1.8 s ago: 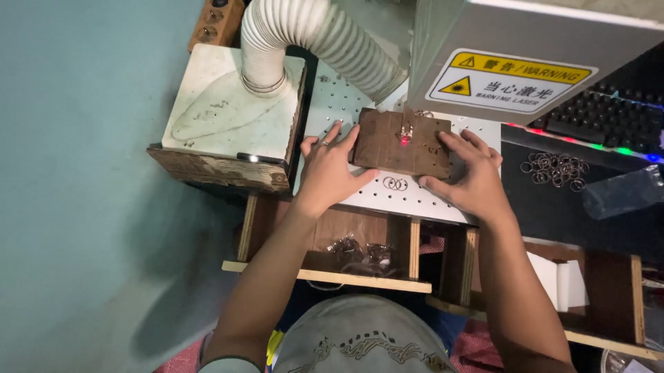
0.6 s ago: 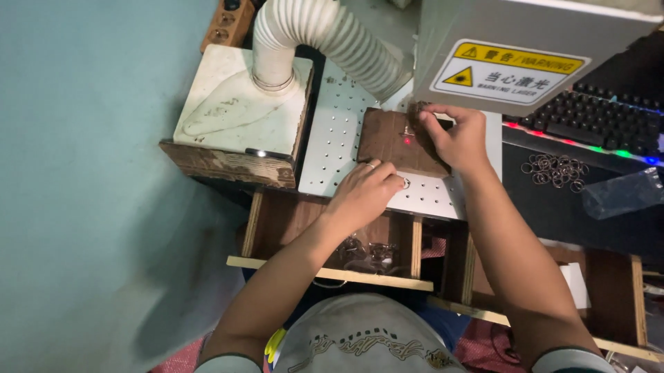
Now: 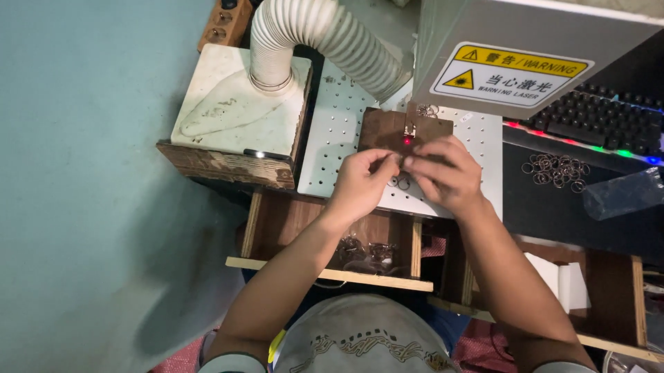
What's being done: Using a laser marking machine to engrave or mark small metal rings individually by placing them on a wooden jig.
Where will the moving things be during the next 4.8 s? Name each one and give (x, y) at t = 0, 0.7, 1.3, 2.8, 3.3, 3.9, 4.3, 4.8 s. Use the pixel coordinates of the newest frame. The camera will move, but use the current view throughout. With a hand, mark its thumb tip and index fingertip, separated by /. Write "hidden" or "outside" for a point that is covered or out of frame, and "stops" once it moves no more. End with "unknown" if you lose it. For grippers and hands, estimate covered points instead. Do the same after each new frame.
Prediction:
small metal ring: (402, 162) (409, 137) (409, 137) (410, 135) (410, 135) (409, 136) (422, 105) hidden
small metal ring: (394, 181) (394, 181) (394, 181) (394, 181) (394, 181) (394, 181) (396, 169) (399, 151)
left hand: (399, 159)/(403, 160) (395, 142)/(396, 136) (400, 138)/(400, 135) (376, 167)/(362, 130) (373, 162)/(362, 128) (387, 183)/(386, 191) (387, 185)/(388, 184) (388, 151)/(392, 150)
right hand: (408, 166)/(406, 166) (422, 141)/(421, 136) (418, 138)/(415, 133) (428, 171)/(444, 131) (451, 152)/(463, 126) (413, 141)/(412, 133) (435, 109)/(436, 92) (405, 156)/(407, 153)

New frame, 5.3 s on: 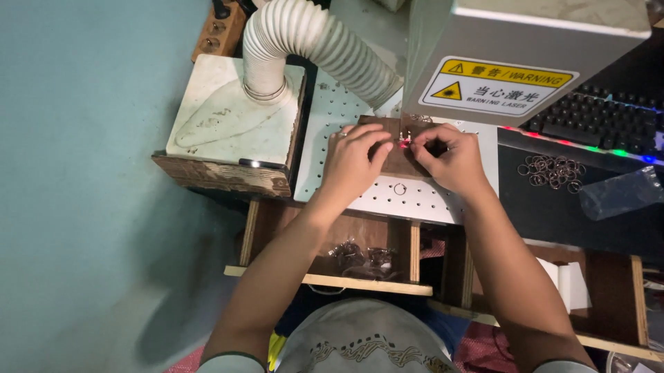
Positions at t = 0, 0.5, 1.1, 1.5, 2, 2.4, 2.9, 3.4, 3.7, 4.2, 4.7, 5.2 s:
small metal ring: (406, 143) (404, 143) (403, 142) (403, 142) (403, 142) (403, 142) (403, 142) (423, 124) hidden hidden hidden hidden
small metal ring: (399, 189) (399, 189) (399, 189) (399, 189) (399, 189) (399, 189) (399, 189) (395, 178) (393, 171) (404, 142) stops
left hand: (389, 144)/(389, 135) (395, 143)/(396, 141) (378, 180)/(356, 134) (380, 179)/(357, 135) (380, 179)/(357, 137) (380, 178)/(355, 135) (383, 181)/(382, 177) (396, 198)/(392, 201) (392, 177)/(390, 177) (393, 142)/(390, 138) (393, 146)/(393, 141) (396, 144)/(396, 141)
right hand: (415, 148)/(416, 143) (409, 146)/(411, 141) (423, 185)/(438, 142) (423, 186)/(438, 142) (423, 186)/(438, 143) (423, 187)/(438, 142) (445, 153)/(456, 125) (426, 132)/(426, 131) (414, 140)/(414, 131) (414, 147)/(409, 142) stops

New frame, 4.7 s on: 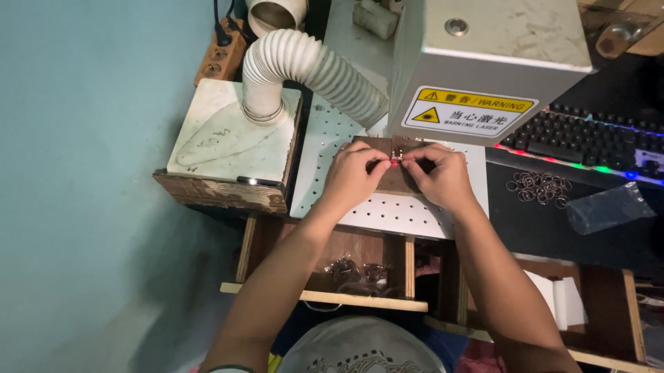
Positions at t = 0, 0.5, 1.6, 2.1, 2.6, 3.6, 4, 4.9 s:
small metal ring: (395, 162) (396, 161) (395, 161) (395, 161) (395, 161) (418, 202) (459, 276) (458, 303)
left hand: (385, 163)/(386, 159) (389, 162)/(389, 159) (365, 194)/(350, 157) (364, 194)/(351, 157) (367, 198)/(347, 151) (412, 217)/(410, 201) (452, 280)/(450, 265) (446, 304)/(442, 293)
right hand: (407, 162)/(404, 158) (405, 164)/(401, 159) (418, 201)/(431, 161) (418, 201)/(432, 161) (420, 203)/(437, 158) (415, 205)/(415, 203) (462, 275)/(498, 270) (453, 302)/(517, 321)

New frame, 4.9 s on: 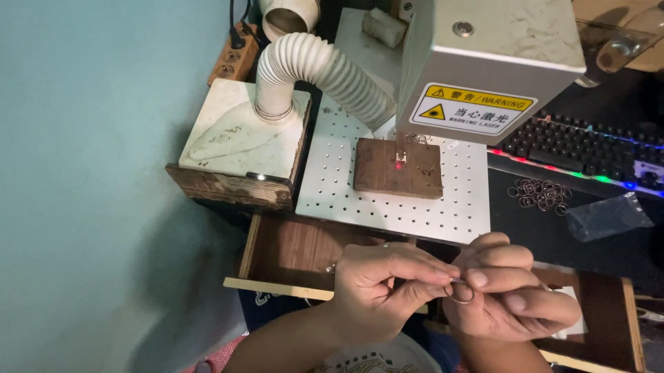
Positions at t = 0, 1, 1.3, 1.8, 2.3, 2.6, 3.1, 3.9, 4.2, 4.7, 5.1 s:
small metal ring: (461, 292) (430, 142) hidden hidden hidden hidden hidden hidden hidden hidden hidden
bunch of metal rings: (552, 196) (552, 196) (550, 196) (547, 196) (547, 194) (552, 195) (565, 200) (420, 205) (407, 205) stops
left hand: (450, 288)/(446, 278) (382, 203)/(376, 168) (376, 194)/(374, 169) (376, 194)/(373, 168) (377, 198)/(371, 169) (377, 198)/(370, 169) (377, 200)/(369, 169) (400, 224)/(391, 191) (388, 220)/(397, 200) (393, 217)/(396, 201) (395, 217)/(397, 204)
right hand: (456, 291)/(518, 310) (440, 134)/(445, 126) (529, 183)/(536, 174) (533, 213)/(556, 178) (548, 200)/(550, 190) (552, 197)/(553, 190) (561, 199)/(565, 190) (410, 217)/(416, 203) (392, 213)/(393, 199) (407, 216)/(405, 196) (417, 208)/(415, 203)

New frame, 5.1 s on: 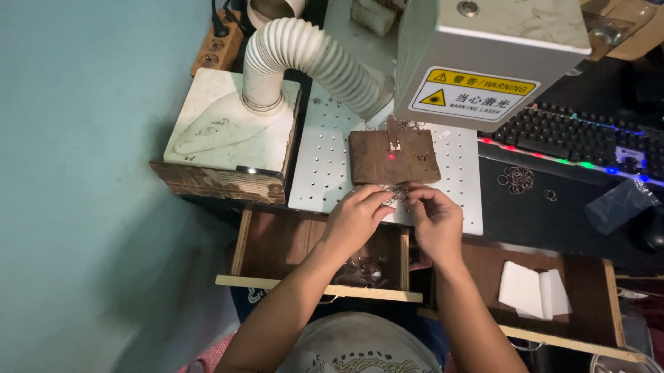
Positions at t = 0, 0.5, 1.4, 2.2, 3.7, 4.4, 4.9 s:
small metal ring: hidden hidden (434, 185) hidden (405, 161) (398, 153) (399, 153)
left hand: (391, 209)/(392, 196) (393, 209)/(395, 197) (383, 195)/(376, 192) (379, 199)/(371, 174) (382, 167)/(381, 152) (389, 158)/(393, 150) (389, 154)/(391, 152)
right hand: (413, 199)/(410, 195) (416, 206)/(403, 205) (440, 193)/(455, 188) (509, 200)/(486, 169) (413, 163)/(413, 157) (408, 157)/(405, 150) (407, 158)/(403, 151)

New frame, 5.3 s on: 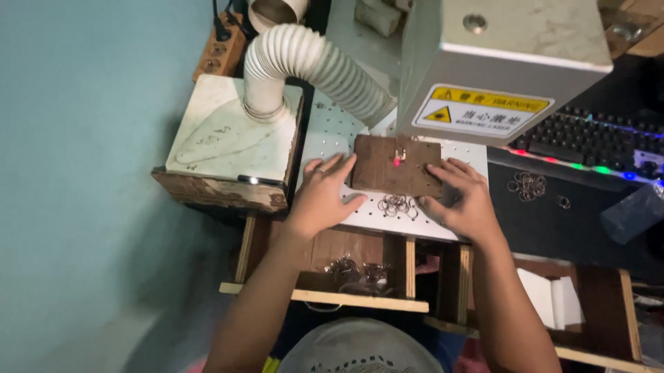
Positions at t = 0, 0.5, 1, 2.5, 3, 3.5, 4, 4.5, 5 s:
small metal ring: (398, 159) (398, 159) (398, 159) (397, 158) (411, 137) hidden hidden hidden hidden
small metal ring: hidden hidden hidden hidden hidden (392, 180) (402, 162) stops
left hand: (364, 197)/(354, 155) (363, 189)/(353, 156) (359, 190)/(353, 156) (375, 197)/(373, 187) (405, 204)/(403, 203) (389, 186)/(390, 179) (382, 171)/(382, 160) (392, 170)/(391, 159) (388, 167)/(390, 160)
right hand: (425, 202)/(431, 169) (424, 199)/(429, 167) (422, 199)/(428, 168) (401, 158)/(402, 145) (413, 146)/(415, 137) (399, 183)/(399, 176) (410, 165)/(409, 158) (409, 167)/(406, 165) (410, 164)/(403, 161)

